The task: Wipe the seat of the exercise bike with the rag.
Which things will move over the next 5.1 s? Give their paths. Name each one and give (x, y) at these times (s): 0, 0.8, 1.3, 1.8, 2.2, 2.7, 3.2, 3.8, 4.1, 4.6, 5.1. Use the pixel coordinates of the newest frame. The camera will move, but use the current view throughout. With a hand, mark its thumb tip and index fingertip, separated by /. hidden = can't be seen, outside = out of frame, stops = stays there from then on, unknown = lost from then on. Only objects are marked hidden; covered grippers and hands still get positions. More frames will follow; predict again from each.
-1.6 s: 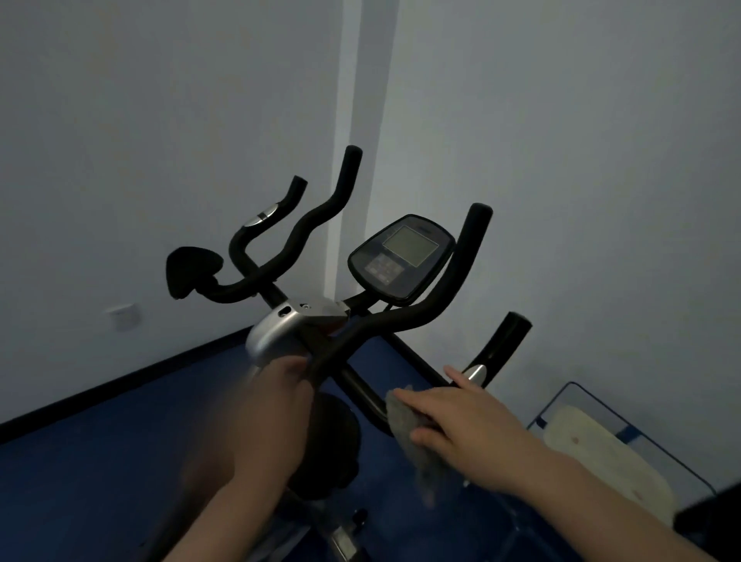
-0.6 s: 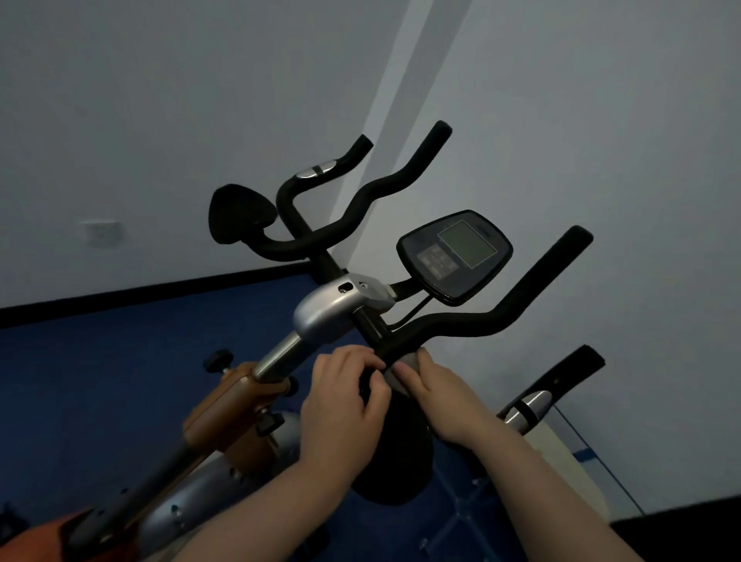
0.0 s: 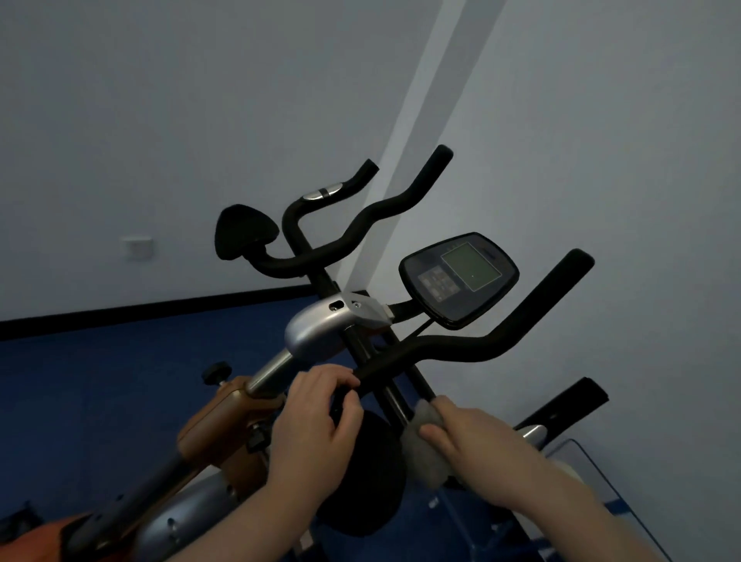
gray cleaning rag: (424, 446) (371, 337) (362, 339) (359, 330) (356, 337) (367, 331) (461, 263) (445, 251) (412, 258) (477, 282) (462, 238)
left hand: (352, 396)/(361, 387) (355, 397)/(355, 381) (335, 283)/(347, 278) (341, 289)/(354, 295) (338, 290)/(351, 293) (340, 292)/(352, 295) (367, 278)/(371, 287) (371, 277)/(369, 291) stops
right hand: (417, 424)/(428, 426) (367, 335)/(379, 341) (360, 348)/(361, 345) (349, 336)/(344, 331) (339, 326)/(358, 338) (355, 332)/(372, 345) (447, 279)/(457, 258) (423, 263)/(432, 232) (408, 281)/(401, 251) (438, 284)/(478, 273) (436, 245)/(443, 222)

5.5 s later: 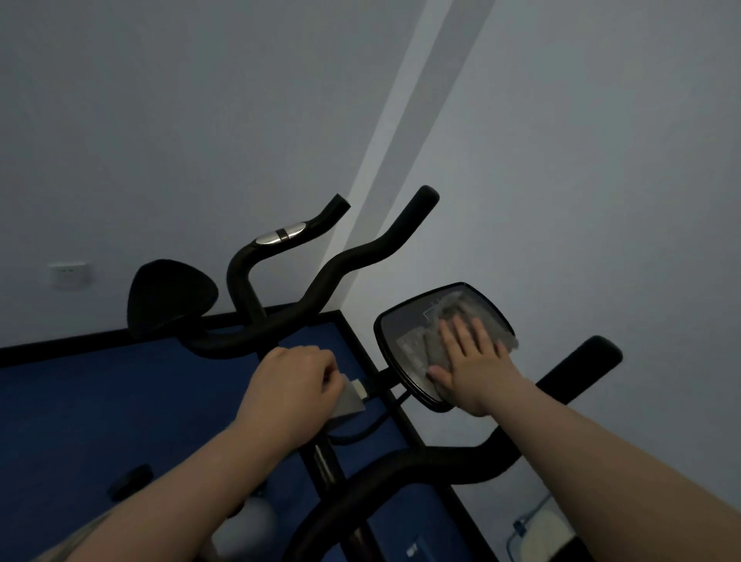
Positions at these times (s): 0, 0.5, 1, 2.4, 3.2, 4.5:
gray cleaning rag: (459, 331) (398, 311) (384, 341) (304, 393) (317, 385) (309, 401)
left hand: (338, 362)/(336, 376) (336, 357)/(332, 375) (304, 361)/(320, 350) (231, 423)/(253, 382) (234, 430)/(262, 385) (249, 426)/(264, 385)
right hand: (431, 362)/(444, 319) (380, 331)/(374, 297) (375, 347)/(366, 331) (295, 372)/(309, 370) (317, 367)/(323, 364) (280, 348)/(316, 359)

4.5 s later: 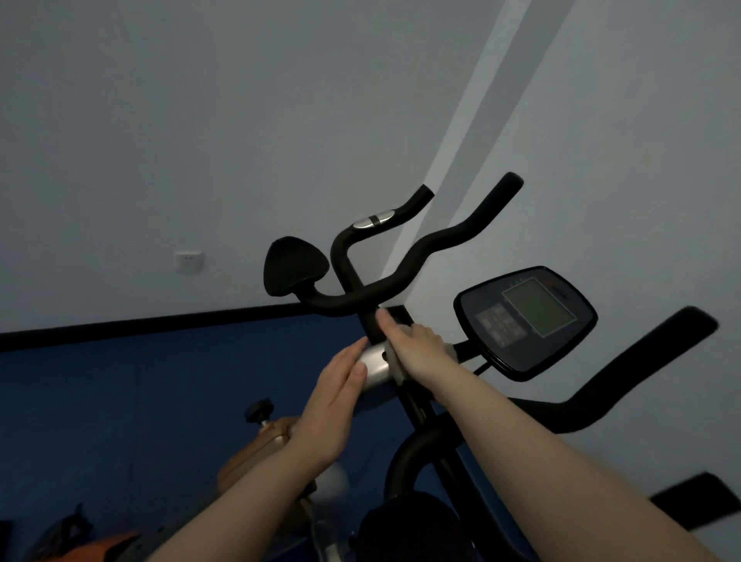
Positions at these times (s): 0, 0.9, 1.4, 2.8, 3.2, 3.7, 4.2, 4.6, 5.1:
gray cleaning rag: (399, 359) (451, 398) (472, 447) (410, 493) (420, 493) (425, 505) (414, 489) (414, 498) (440, 522)
left hand: (363, 362)/(369, 337) (438, 383)/(449, 333) (476, 396)/(470, 385) (396, 504)/(405, 495) (398, 509)/(411, 476) (404, 507)/(405, 498) (399, 512)/(392, 502) (395, 516)/(378, 510) (393, 512)/(375, 506)
right hand: (379, 309)/(403, 327) (462, 362)/(452, 347) (478, 443)/(487, 417) (435, 488)/(421, 486) (460, 492)/(436, 519) (464, 522)/(465, 538) (440, 464)/(437, 495) (453, 489)/(442, 512) (472, 534)/(454, 547)

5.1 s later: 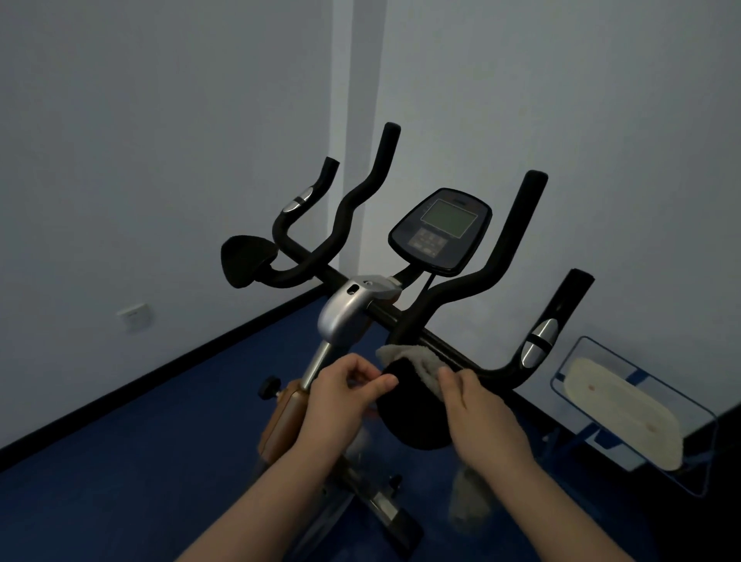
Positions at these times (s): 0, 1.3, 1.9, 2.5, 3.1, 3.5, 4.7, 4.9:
gray cleaning rag: (426, 371) (423, 368) (475, 350) (448, 351) (427, 402) (403, 392) (409, 376) (422, 351)
left hand: (393, 378)/(380, 382) (392, 380)/(380, 384) (441, 352)/(437, 337) (433, 318)/(434, 306) (375, 343)/(386, 336) (364, 358)/(393, 371) (361, 350)/(399, 376) (367, 339)/(392, 356)
right hand: (445, 363)/(442, 385) (442, 356)/(433, 383) (452, 332)/(444, 316) (455, 304)/(438, 317) (439, 343)/(439, 331) (384, 393)/(419, 331) (411, 371)/(411, 350) (423, 337)/(423, 327)

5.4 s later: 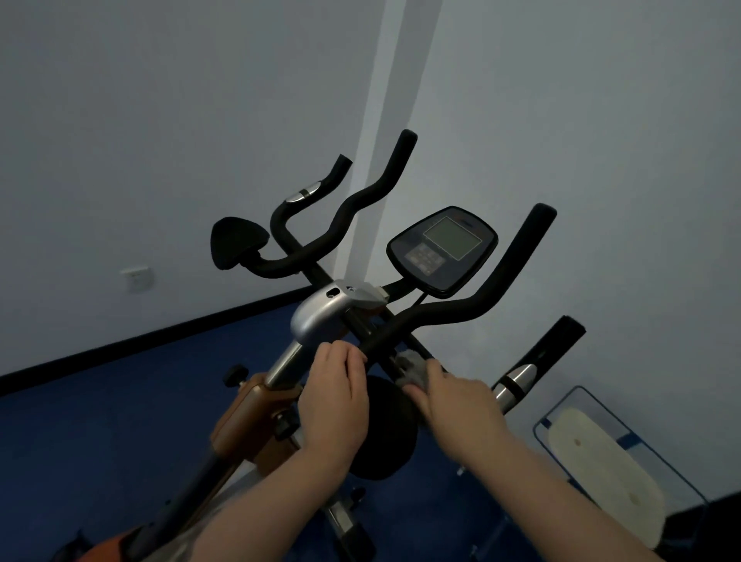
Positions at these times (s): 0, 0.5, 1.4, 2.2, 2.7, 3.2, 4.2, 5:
gray cleaning rag: (413, 371) (407, 367) (409, 378) (410, 384) (402, 368) (397, 363) (416, 392) (440, 400)
left hand: (356, 351)/(365, 364) (356, 354)/(363, 371) (361, 359)/(359, 380) stops
right hand: (401, 384)/(423, 370) (382, 361)/(393, 358) (405, 398)/(412, 371) (409, 411)/(417, 387) (393, 386)/(399, 363) (388, 376)/(397, 360) (415, 411)/(422, 380) (447, 405)/(466, 413)

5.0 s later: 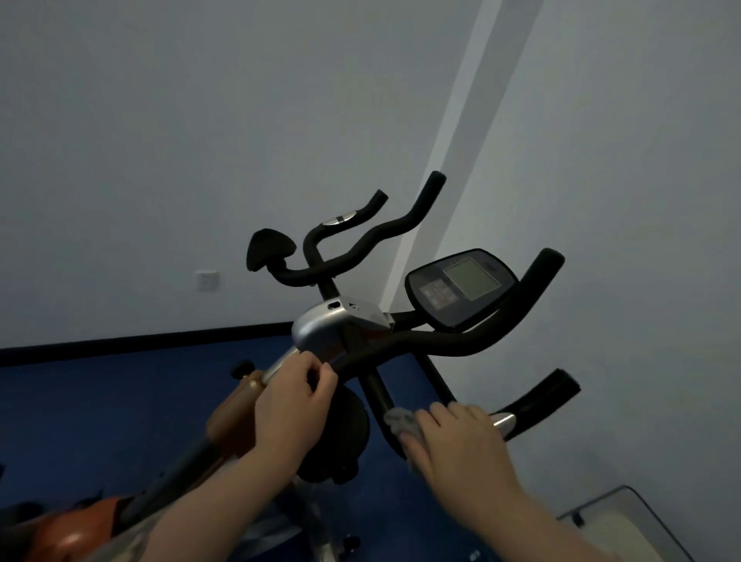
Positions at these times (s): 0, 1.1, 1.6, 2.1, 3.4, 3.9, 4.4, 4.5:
gray cleaning rag: (404, 426) (359, 336) (359, 344) (354, 342) (346, 348) (378, 332) (421, 328) (425, 327)
left hand: (326, 367)/(323, 384) (332, 300)/(353, 295) (342, 293)/(350, 303) (340, 291)/(349, 302) (336, 298)/(352, 296) (327, 322)/(340, 300) (344, 328)/(361, 315) (342, 329)/(359, 318)
right hand: (407, 432)/(431, 448) (342, 342)/(366, 344) (355, 359)/(358, 350) (341, 340)/(363, 343) (348, 359)/(344, 341) (384, 340)/(373, 324) (410, 316)/(416, 317) (410, 314)/(422, 322)

